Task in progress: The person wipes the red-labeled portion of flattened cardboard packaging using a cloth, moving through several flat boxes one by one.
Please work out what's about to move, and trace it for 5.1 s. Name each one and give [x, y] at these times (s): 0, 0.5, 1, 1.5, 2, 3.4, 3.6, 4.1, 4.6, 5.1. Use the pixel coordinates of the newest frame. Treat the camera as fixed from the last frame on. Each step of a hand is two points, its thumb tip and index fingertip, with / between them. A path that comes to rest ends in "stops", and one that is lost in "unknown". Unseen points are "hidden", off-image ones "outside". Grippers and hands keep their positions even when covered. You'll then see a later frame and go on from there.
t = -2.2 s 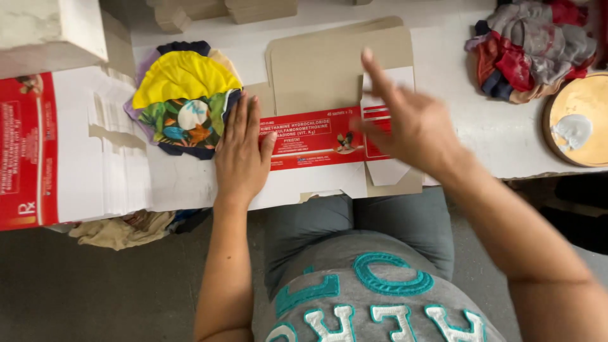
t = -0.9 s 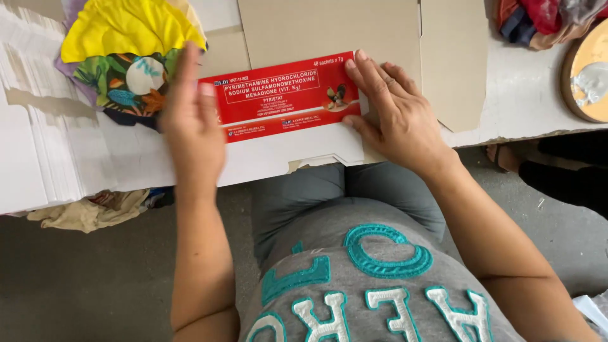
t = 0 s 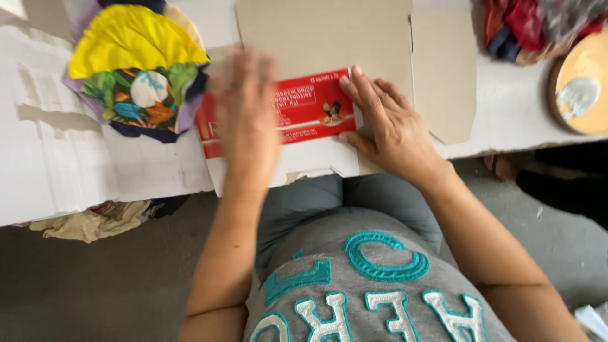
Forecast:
flattened red-labeled cardboard box: [333, 81] [328, 85] [326, 87] [324, 87] [325, 85] [322, 86] [313, 86] [315, 84] [313, 84] [309, 94]
left hand: [262, 100]/[264, 58] [334, 87]/[323, 73] [336, 90]/[327, 76] [334, 88]/[323, 77] [334, 89]/[323, 75] [326, 88]/[322, 80] [323, 86]/[318, 78] [332, 87]/[319, 77] [331, 83]/[317, 76] [170, 86]/[147, 63]
right hand: [338, 138]/[359, 70] [352, 124]/[356, 82] [344, 126]/[350, 80] [352, 177]/[355, 136] [353, 140]/[362, 96] [455, 117]/[500, 72] [375, 108]/[385, 58] [333, 142]/[368, 58] [328, 156]/[366, 59] [359, 115]/[368, 64]

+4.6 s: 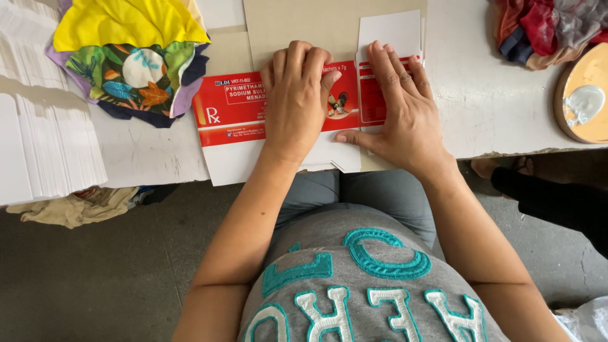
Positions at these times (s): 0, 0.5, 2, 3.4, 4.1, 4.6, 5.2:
multicolored patchwork cloth pad: [130, 52] [130, 44] [326, 141] [144, 69] stops
left hand: [342, 72]/[327, 64] [172, 66]/[149, 39] [319, 152]/[348, 107] [253, 80]/[242, 44] [252, 80]/[225, 39] [260, 85]/[232, 42] [258, 84]/[230, 40]
right hand: [334, 146]/[380, 48] [369, 105]/[382, 52] [385, 101]/[391, 46] [336, 134]/[390, 41] [337, 133]/[385, 42] [335, 144]/[385, 43] [358, 84]/[393, 2]

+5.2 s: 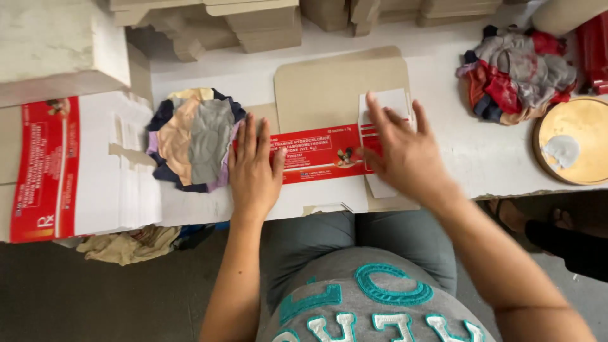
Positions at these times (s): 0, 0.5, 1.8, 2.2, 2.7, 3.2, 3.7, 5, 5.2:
flattened red-labeled cardboard box: [331, 131] [336, 143] hidden hidden hidden hidden hidden hidden hidden
left hand: [283, 150]/[263, 120] [286, 153]/[266, 124] [285, 164]/[256, 124] [288, 169]/[259, 127] [349, 137]/[341, 122] [359, 136]/[345, 123] [359, 134]/[344, 122] [353, 138]/[340, 126] [352, 138]/[338, 126]

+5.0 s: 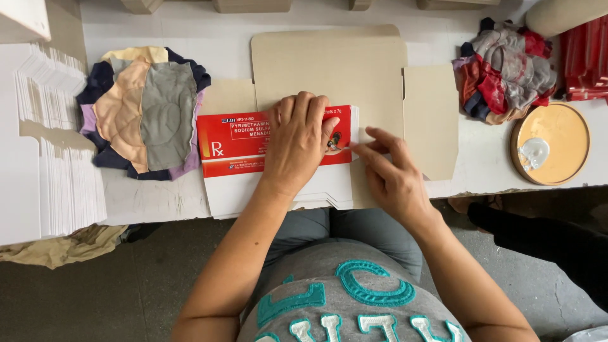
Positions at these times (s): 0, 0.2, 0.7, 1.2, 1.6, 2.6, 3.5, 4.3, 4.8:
flattened red-labeled cardboard box: [328, 116] [326, 115] [326, 115] [326, 116] [327, 119] [314, 116] [310, 115] [316, 119] [315, 122]
left hand: [338, 119]/[324, 104] [337, 119]/[322, 104] [335, 119]/[321, 104] [336, 119]/[322, 104] [336, 122]/[323, 107] [322, 118]/[320, 106] [332, 126]/[321, 104] [332, 126]/[325, 106] [157, 102]/[143, 89]
right hand: [373, 159]/[356, 143] [374, 175]/[358, 161] [373, 174]/[357, 159] [379, 161]/[366, 145] [373, 136]/[355, 114] [363, 136]/[369, 95] [331, 182]/[362, 99] [362, 142]/[371, 97] [357, 146]/[371, 98]

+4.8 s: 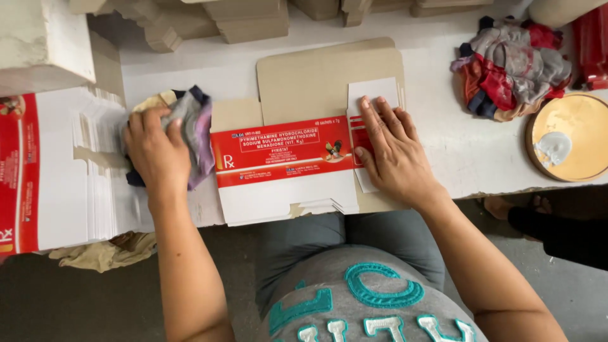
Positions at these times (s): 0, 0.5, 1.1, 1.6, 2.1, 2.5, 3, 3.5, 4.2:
multicolored patchwork cloth pad: [176, 135] [314, 136] [281, 214] [175, 135] stops
left hand: [179, 119]/[167, 108] [352, 150]/[343, 109] [299, 195]/[314, 169] [270, 133]/[248, 101] [280, 134]/[249, 100] [326, 138]/[329, 107] [330, 148]/[340, 111] [256, 129]/[255, 120] [287, 144]/[263, 114]
right hand: [359, 147]/[368, 100] [361, 147]/[369, 102] [355, 149]/[369, 100] [337, 174]/[370, 96] [336, 176]/[366, 97] [335, 174]/[367, 93] [337, 174]/[368, 93] [335, 175]/[369, 92] [338, 189]/[369, 94]

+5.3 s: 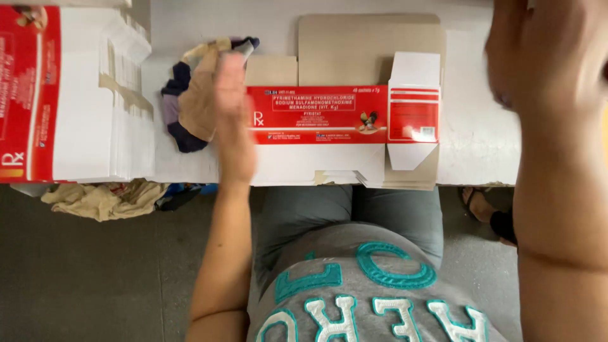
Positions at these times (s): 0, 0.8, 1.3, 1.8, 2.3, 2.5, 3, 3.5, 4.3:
left hand: [249, 95]/[233, 57] [302, 114]/[273, 71] [306, 122]/[277, 73] [373, 106]/[370, 81] [387, 106]/[377, 84] [387, 106]/[378, 84] [386, 105]/[378, 86] [383, 108]/[377, 85] [381, 106]/[373, 87]
right hand: [521, 24]/outside [371, 167]/[409, 94] [370, 175]/[408, 95] [379, 161]/[418, 95] [569, 159]/outside [563, 160]/outside [432, 140]/[438, 107] [399, 122]/[402, 91] [393, 168]/[397, 137]

